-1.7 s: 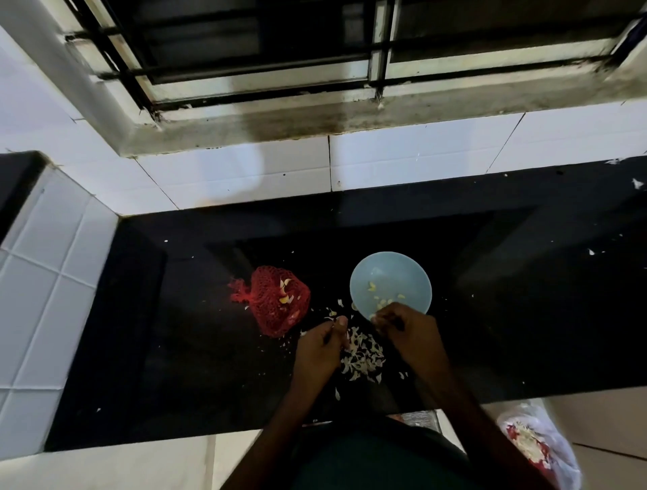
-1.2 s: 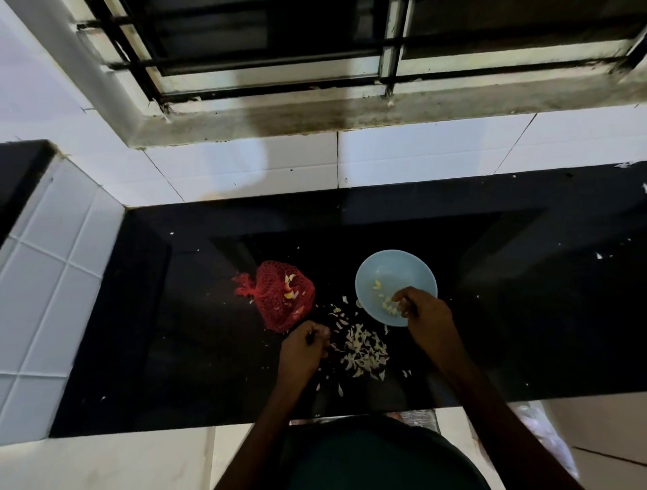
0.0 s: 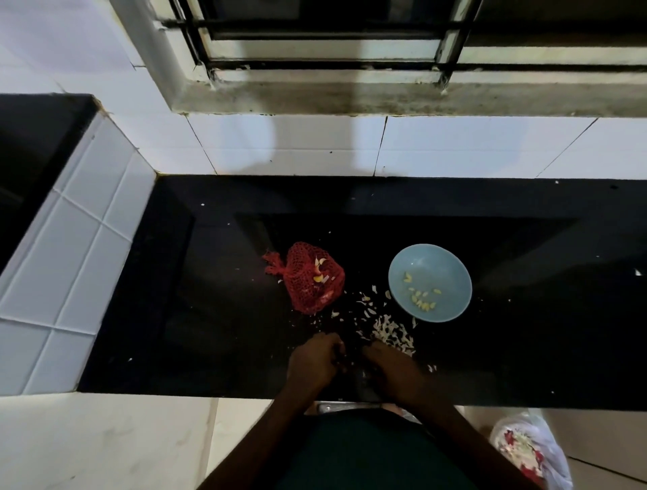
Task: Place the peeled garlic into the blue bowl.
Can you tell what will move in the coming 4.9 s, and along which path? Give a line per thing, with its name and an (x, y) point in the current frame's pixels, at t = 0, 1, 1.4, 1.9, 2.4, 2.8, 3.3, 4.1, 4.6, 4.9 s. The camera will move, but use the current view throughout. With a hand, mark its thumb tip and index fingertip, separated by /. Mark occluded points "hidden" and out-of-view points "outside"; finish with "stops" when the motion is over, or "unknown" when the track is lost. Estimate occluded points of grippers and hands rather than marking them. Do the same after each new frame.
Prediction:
garlic clove: hidden (351, 338) (360, 333) (429, 292) (432, 306) hidden hidden hidden hidden hidden
garlic clove: (319, 279) (319, 279) (319, 279) (319, 279) (319, 279) (319, 279) (316, 278) (337, 265) (355, 334) (357, 336)
left hand: (345, 362)/(341, 348) (349, 340)/(355, 342) (358, 335)/(362, 335) (373, 331)/(375, 334) (354, 334)/(356, 329) (339, 314)/(350, 327) (315, 308)/(318, 305) (315, 316)/(316, 313) (354, 335)/(352, 337) (349, 338)/(347, 341)
right hand: (364, 374)/(357, 352) (358, 341)/(356, 337) (367, 336)/(366, 334) (432, 293)/(436, 294) (431, 308)/(436, 304) (382, 330)/(403, 347) (320, 273)/(316, 270) (333, 268)/(334, 262) (357, 340)/(357, 341) (359, 341)/(352, 339)

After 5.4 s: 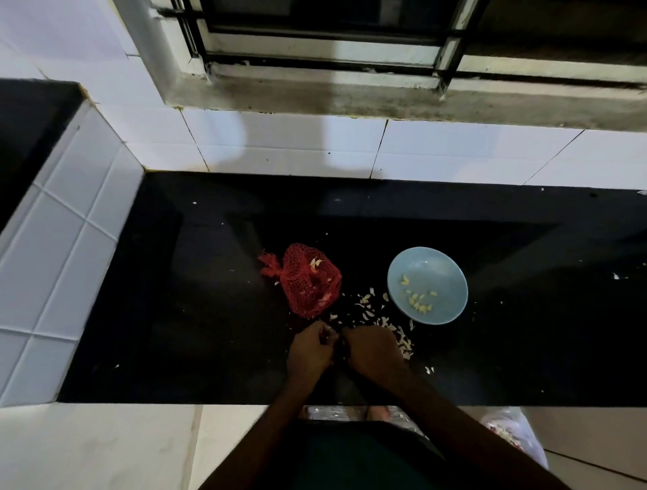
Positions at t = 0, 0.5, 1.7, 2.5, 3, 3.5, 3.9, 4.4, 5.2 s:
garlic clove: hidden hidden (352, 335) (343, 329) (350, 320) (352, 318) (350, 326) hidden hidden
left hand: (333, 336)/(332, 341) (325, 339)/(325, 340) (348, 342)/(349, 334) (334, 330)/(340, 336) (346, 316)/(353, 326) (351, 317)/(356, 326) (343, 319)/(348, 331) (325, 326)/(323, 340) (326, 324)/(326, 334)
right hand: (343, 341)/(346, 337) (346, 338)/(346, 340) (353, 323)/(344, 342) (346, 332)/(347, 327) (352, 325)/(357, 321) (357, 323)/(359, 321) (355, 329)/(354, 328) (351, 338)/(350, 328) (345, 317)/(348, 320)

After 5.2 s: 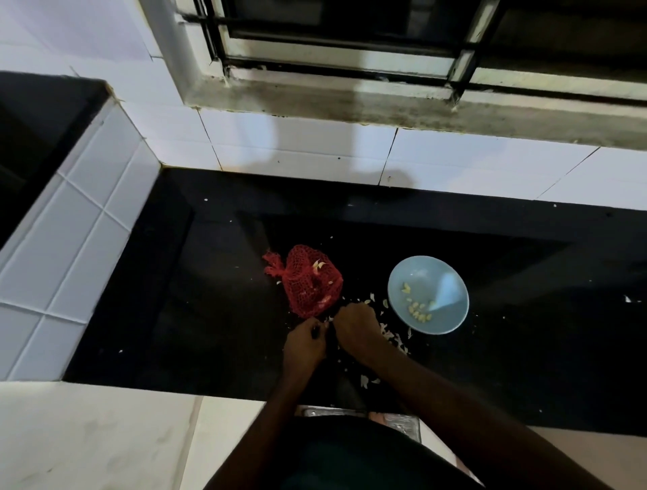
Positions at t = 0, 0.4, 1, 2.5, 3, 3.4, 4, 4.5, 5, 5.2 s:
garlic clove: hidden (360, 320) (365, 322) (380, 308) (383, 308) (380, 311) (382, 313) (381, 316) (367, 314) (359, 315)
left hand: (323, 326)/(323, 336) (349, 334)/(350, 316) (360, 321)/(368, 325) (376, 310)/(381, 306) (383, 308)/(389, 304) (376, 313)/(386, 311) (386, 318)/(386, 318) (382, 315)/(382, 328) (366, 315)/(369, 319) (359, 317)/(361, 316)
right hand: (343, 320)/(345, 324) (360, 312)/(358, 335) (369, 324)/(369, 317) (385, 303)/(386, 306) (392, 305)/(386, 303) (385, 312)/(380, 309) (395, 310)/(389, 310) (393, 308)/(390, 310) (386, 315)/(384, 315) (380, 324)/(386, 323)

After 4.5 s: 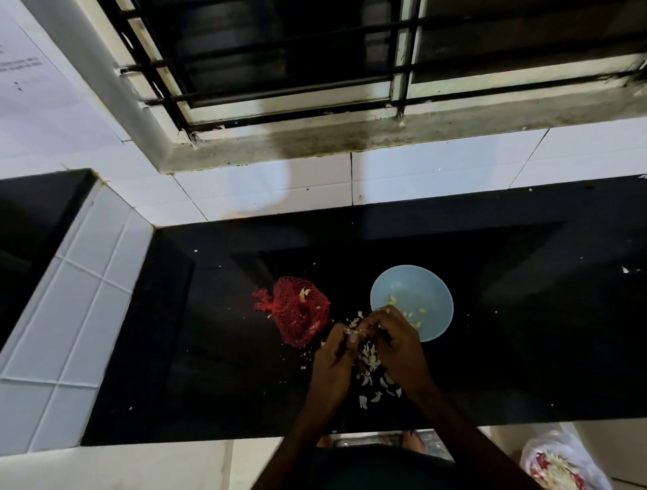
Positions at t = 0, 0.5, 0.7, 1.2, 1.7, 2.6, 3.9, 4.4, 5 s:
garlic clove: (356, 333) (346, 334) (340, 335) (344, 343) (351, 344) (352, 344) (413, 313) hidden hidden
left hand: (356, 332)/(359, 345) (344, 335)/(349, 338) (340, 338)/(342, 337) (345, 346)/(343, 346) (348, 346)/(350, 351) (345, 343)/(354, 357) (358, 344)/(363, 349) (316, 339)/(326, 348) (318, 371)/(319, 370)
right hand: (367, 324)/(363, 326) (365, 331)/(362, 332) (361, 341)/(365, 340) (372, 352)/(374, 340) (371, 349)/(383, 357) (369, 361)/(376, 346) (415, 317)/(418, 317) (367, 349)/(371, 351) (337, 371)/(335, 368)

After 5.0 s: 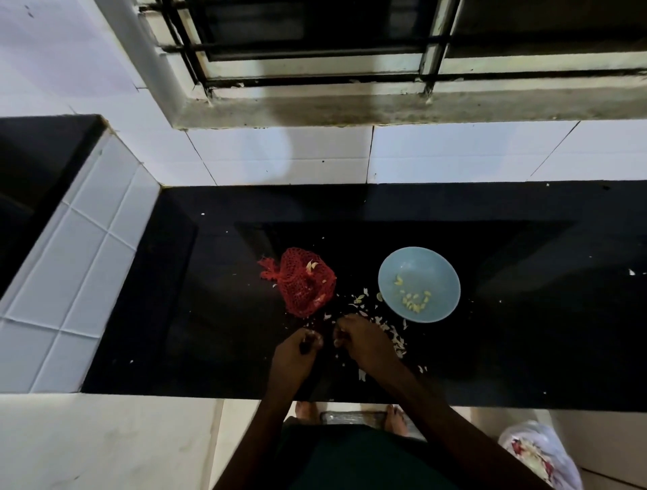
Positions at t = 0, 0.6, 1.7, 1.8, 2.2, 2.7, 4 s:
garlic clove: hidden (357, 335) (363, 323) (363, 322) (359, 317) (372, 322) (377, 318)
left hand: (321, 341)/(322, 341) (351, 334)/(356, 339) (361, 319)/(362, 330) (362, 320)/(364, 331) (359, 317)/(361, 333) (371, 319)/(376, 327) (377, 326)/(383, 325)
right hand: (339, 343)/(338, 340) (364, 339)/(362, 334) (367, 323)/(371, 323) (368, 325)/(370, 321) (372, 320)/(377, 325) (375, 328)/(378, 324) (390, 315)/(385, 318)

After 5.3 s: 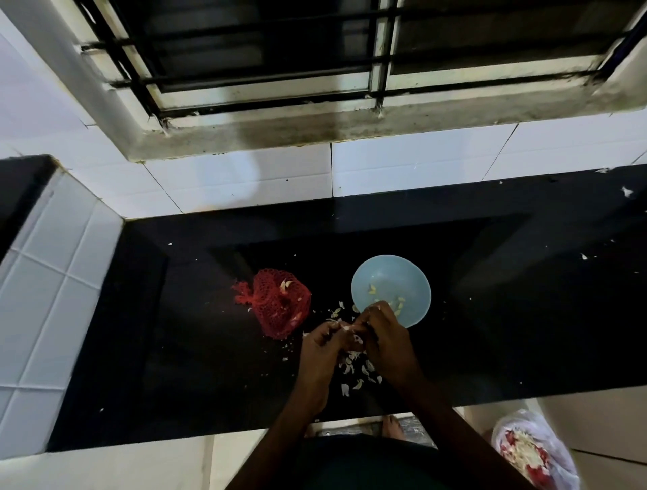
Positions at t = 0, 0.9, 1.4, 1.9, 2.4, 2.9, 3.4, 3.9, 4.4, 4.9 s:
garlic clove: (347, 327) (339, 328) (383, 305) hidden hidden hidden hidden hidden hidden hidden
garlic clove: (284, 287) (284, 287) (284, 287) (284, 287) (284, 287) (282, 285) (281, 271) (302, 326) (309, 348) (331, 344)
left hand: (348, 330)/(356, 328) (341, 328)/(344, 328) (362, 311)/(368, 317) (369, 292)/(375, 286) (329, 331)/(325, 340) (292, 343)/(290, 343) (285, 332)/(283, 332) (306, 323)/(306, 341) (315, 354)/(320, 347) (330, 347)/(330, 343)
right hand: (357, 321)/(359, 324) (363, 332)/(353, 319) (389, 311)/(387, 306) (417, 295)/(403, 288) (334, 308)/(333, 306) (283, 289)/(280, 287) (290, 275)/(287, 268) (311, 325)/(309, 325) (336, 344)/(337, 346) (336, 348)/(335, 345)

